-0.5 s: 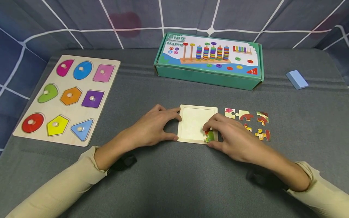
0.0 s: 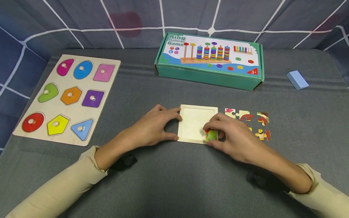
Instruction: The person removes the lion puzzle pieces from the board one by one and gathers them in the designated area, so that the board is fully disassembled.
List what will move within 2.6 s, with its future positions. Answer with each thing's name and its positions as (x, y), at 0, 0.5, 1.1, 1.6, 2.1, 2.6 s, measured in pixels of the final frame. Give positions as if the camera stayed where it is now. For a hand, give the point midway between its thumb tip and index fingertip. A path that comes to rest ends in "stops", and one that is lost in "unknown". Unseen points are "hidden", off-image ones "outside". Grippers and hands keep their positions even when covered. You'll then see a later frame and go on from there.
green corner jigsaw piece: (212, 135) (217, 137) (238, 141) (262, 147) (271, 154) hidden
right hand: (205, 139) (211, 139) (232, 144) (257, 152) (266, 160) unknown

